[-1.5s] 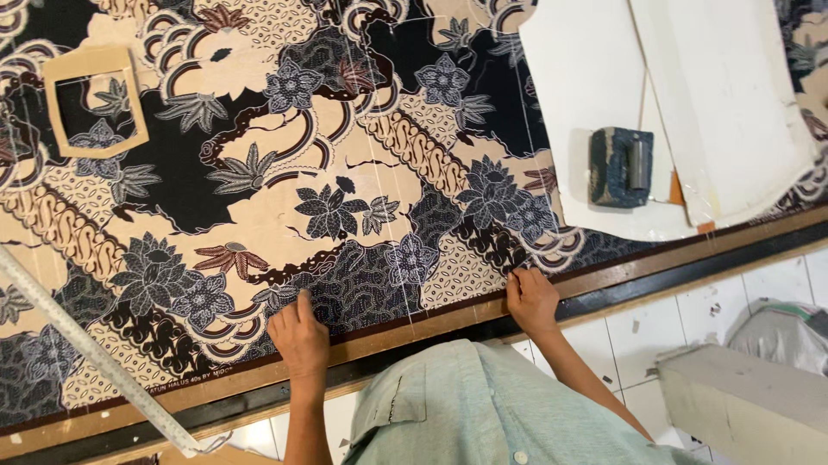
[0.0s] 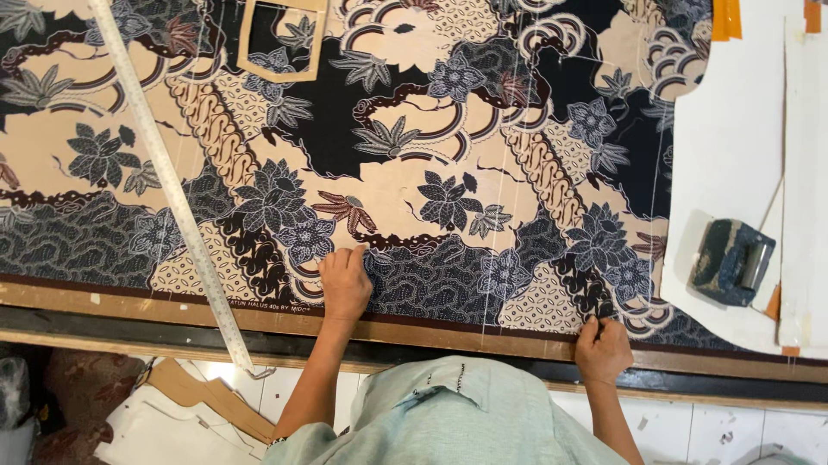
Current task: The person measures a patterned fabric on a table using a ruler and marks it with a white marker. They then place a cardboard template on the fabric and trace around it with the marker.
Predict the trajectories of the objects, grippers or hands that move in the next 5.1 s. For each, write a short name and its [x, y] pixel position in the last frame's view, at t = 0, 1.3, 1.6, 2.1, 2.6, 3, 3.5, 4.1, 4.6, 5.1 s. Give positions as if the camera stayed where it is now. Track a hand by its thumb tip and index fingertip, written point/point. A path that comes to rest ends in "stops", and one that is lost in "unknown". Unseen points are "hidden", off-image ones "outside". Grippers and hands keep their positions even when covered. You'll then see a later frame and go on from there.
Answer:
cardboard pocket template: [282, 28] [282, 28] [282, 28] [293, 28] [289, 23] [386, 57] [554, 243] [616, 230] [617, 116] [609, 104]
small white chalk chip: hidden [400, 208] [395, 269] [395, 269] [395, 269] [395, 269] [395, 269] [395, 269] hidden hidden
left hand: [359, 262]/[363, 245] [380, 182]/[377, 169] [352, 105]/[344, 93] [317, 84]/[314, 76] [318, 82]/[315, 78] [383, 115]/[393, 94] [535, 310]/[549, 294] [583, 262]/[597, 245] [541, 88]/[547, 66] [544, 88]/[544, 71]
right hand: [593, 318]/[600, 322] [604, 307]/[611, 311] [597, 310]/[602, 314] [592, 316]/[598, 319] [589, 318]/[597, 322] [595, 322]/[601, 326] [560, 300]/[557, 290] [614, 266]/[610, 259] [646, 142]/[645, 132] [636, 133]/[640, 123]

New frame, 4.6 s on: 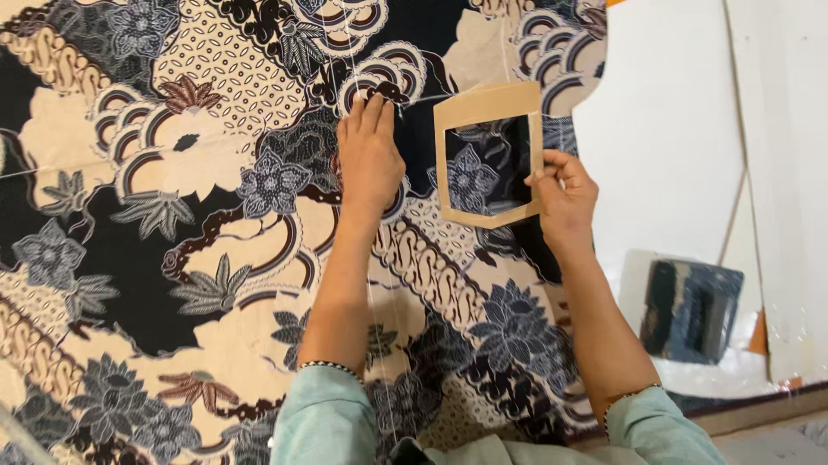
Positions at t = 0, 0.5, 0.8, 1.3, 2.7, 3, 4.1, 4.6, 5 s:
cardboard pocket template: [489, 154] [478, 122] [477, 118] [475, 118] [454, 168] [456, 170] [475, 152] [476, 147] [466, 141]
left hand: [385, 134]/[385, 102] [393, 128]/[388, 104] [395, 129]/[393, 108] [397, 131]/[398, 114] [401, 127]/[404, 117] [400, 129]/[404, 120] [395, 131]/[399, 120] [427, 142]/[402, 110] [431, 154]/[392, 98]
right hand: [539, 172]/[537, 158] [532, 153]/[536, 137] [534, 151]/[537, 135] [530, 151]/[533, 136] [490, 189]/[495, 170] [492, 185]/[496, 168] [521, 173]/[522, 167] [516, 168]/[528, 149] [507, 172]/[512, 153]

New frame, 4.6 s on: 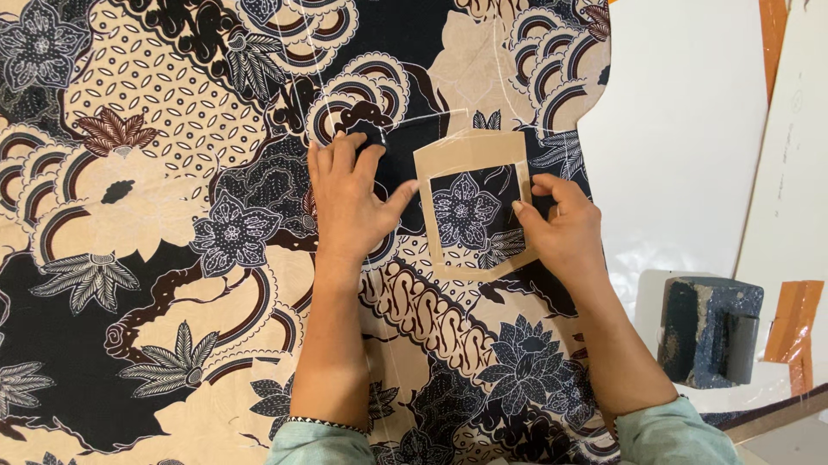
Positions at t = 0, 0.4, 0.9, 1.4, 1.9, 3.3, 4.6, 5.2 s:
cardboard pocket template: [476, 204] [466, 209] [471, 208] [471, 197] [448, 184] [445, 182] [448, 185] [453, 191]
left hand: [414, 186]/[380, 150] [419, 199]/[366, 137] [405, 178]/[361, 124] [402, 184]/[367, 137] [400, 183]/[367, 139] [396, 179]/[370, 147] [400, 181]/[374, 140] [407, 185]/[381, 142]
right hand: [521, 205]/[535, 180] [512, 212]/[517, 187] [463, 284]/[460, 255] [466, 283]/[438, 261] [462, 279]/[435, 262] [497, 235]/[514, 199] [486, 241]/[510, 208] [487, 239]/[510, 207]

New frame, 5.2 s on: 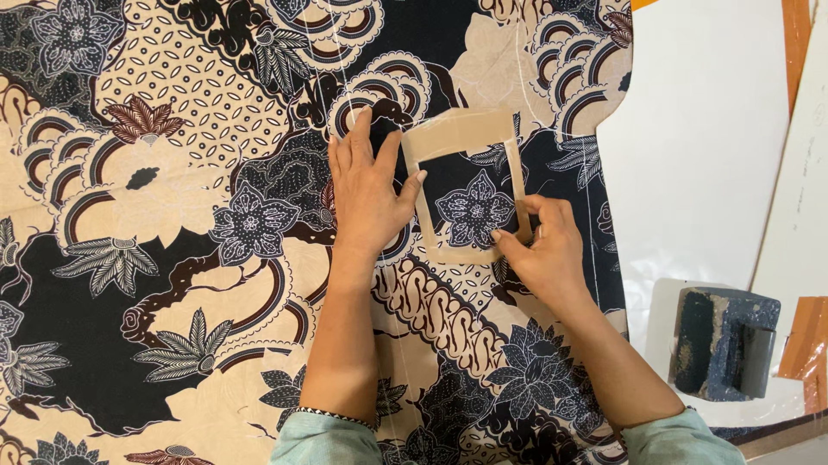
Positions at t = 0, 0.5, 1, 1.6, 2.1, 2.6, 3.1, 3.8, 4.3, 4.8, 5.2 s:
cardboard pocket template: [467, 185] [472, 203] [474, 214] [480, 212] [469, 219] [470, 231] [543, 246] [546, 240] [552, 238] [463, 173] [441, 158]
left hand: [422, 178]/[397, 135] [415, 183]/[402, 169] [409, 173]/[401, 169] [413, 170]/[408, 151] [408, 173]/[400, 155] [380, 177]/[378, 157] [377, 175]/[379, 163] [388, 164]/[383, 129] stops
right hand: [500, 234]/[524, 201] [510, 225]/[536, 194] [527, 220]/[528, 213] [534, 220]/[535, 215] [523, 226]/[525, 220] [522, 238]/[520, 221] [593, 265]/[601, 247] [590, 259]/[600, 243] [594, 255]/[604, 240] [520, 178]/[523, 160] [498, 162]/[500, 146]

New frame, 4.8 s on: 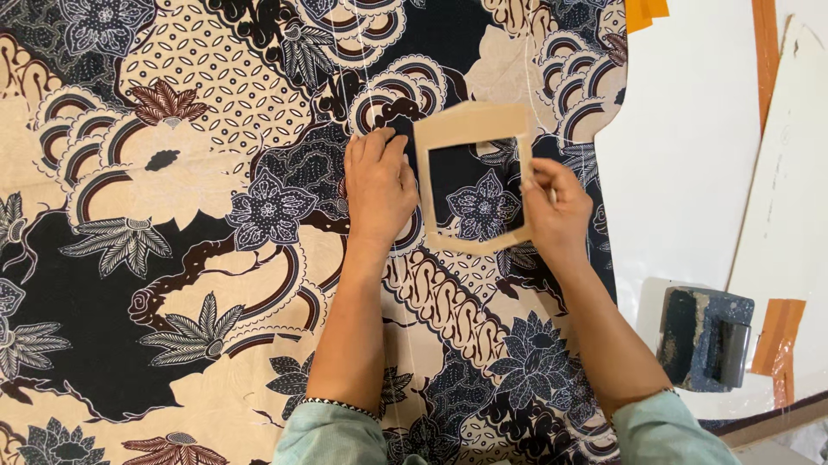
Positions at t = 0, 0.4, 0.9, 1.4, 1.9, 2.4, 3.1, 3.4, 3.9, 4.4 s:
cardboard pocket template: [474, 177] [456, 160] [456, 158] [455, 158] [457, 155] [456, 154] [451, 154] stops
left hand: [402, 161]/[403, 137] [403, 162]/[405, 134] [404, 159]/[403, 136] [403, 159]/[403, 134] [406, 159]/[406, 132] [401, 160]/[405, 130] [398, 164]/[404, 131] [398, 166]/[405, 128] [374, 164]/[380, 122] [375, 164]/[362, 113]
right hand: [529, 183]/[532, 165] [509, 167]/[510, 151] [507, 165]/[512, 150] [504, 164]/[506, 154] [502, 162]/[505, 156] [501, 161]/[505, 153] [496, 162]/[500, 154] [498, 160]/[502, 151] [498, 165]/[503, 153] [493, 167]/[498, 155]

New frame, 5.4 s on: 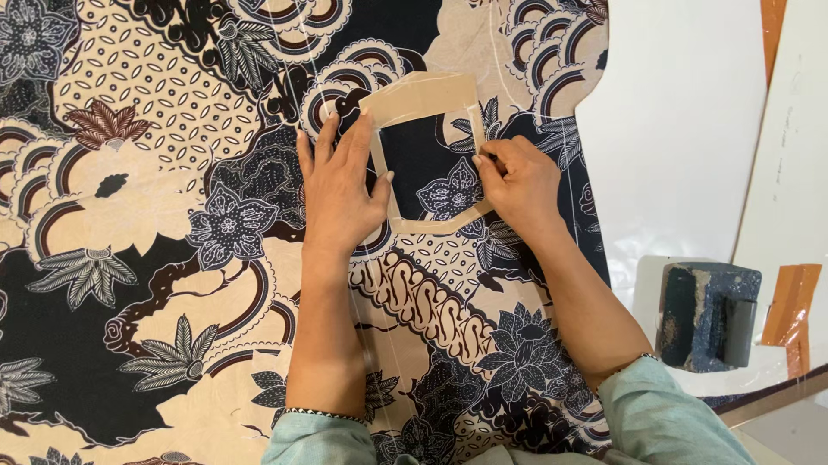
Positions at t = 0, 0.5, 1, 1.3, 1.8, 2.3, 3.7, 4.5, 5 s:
white tailor's chalk: hidden [530, 140] [404, 123] [379, 119] [379, 121] [377, 123] [446, 213] [448, 194] [444, 105]
left hand: [388, 177]/[366, 110] [388, 176]/[373, 129] [385, 176]/[377, 140] [384, 174]/[377, 142] [388, 177]/[380, 145] [387, 176]/[381, 147] [384, 176]/[373, 131] stops
right hand: [477, 158]/[485, 148] [514, 143]/[518, 121] [418, 128]/[405, 112] [402, 119]/[381, 112] [394, 123]/[383, 116] [399, 125]/[386, 120] [441, 240]/[437, 220] [461, 209]/[441, 198] [455, 114]/[446, 96]

